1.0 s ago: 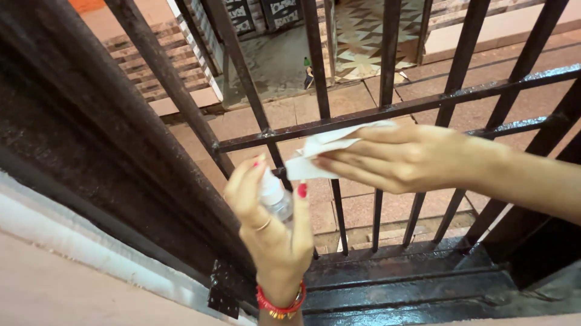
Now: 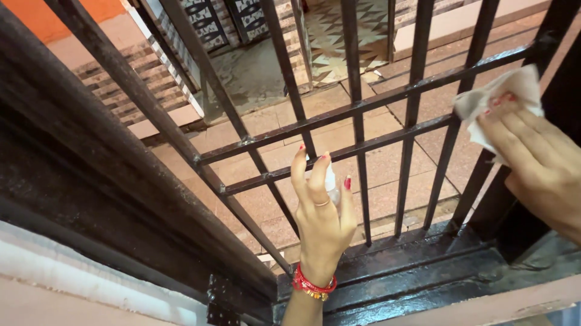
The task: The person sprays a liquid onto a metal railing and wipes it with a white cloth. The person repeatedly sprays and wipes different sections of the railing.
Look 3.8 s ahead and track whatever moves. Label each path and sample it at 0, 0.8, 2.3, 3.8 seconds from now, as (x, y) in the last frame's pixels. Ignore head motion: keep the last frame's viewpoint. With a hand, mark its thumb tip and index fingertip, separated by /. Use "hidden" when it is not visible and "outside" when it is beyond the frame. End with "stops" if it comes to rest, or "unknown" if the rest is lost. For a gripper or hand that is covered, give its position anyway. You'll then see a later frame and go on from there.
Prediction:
white cloth: (499, 107) (276, 122) (390, 154) (371, 226)
right hand: (506, 145)/(487, 116) (306, 144)/(271, 145) (386, 178)/(372, 159) (367, 248)/(365, 237)

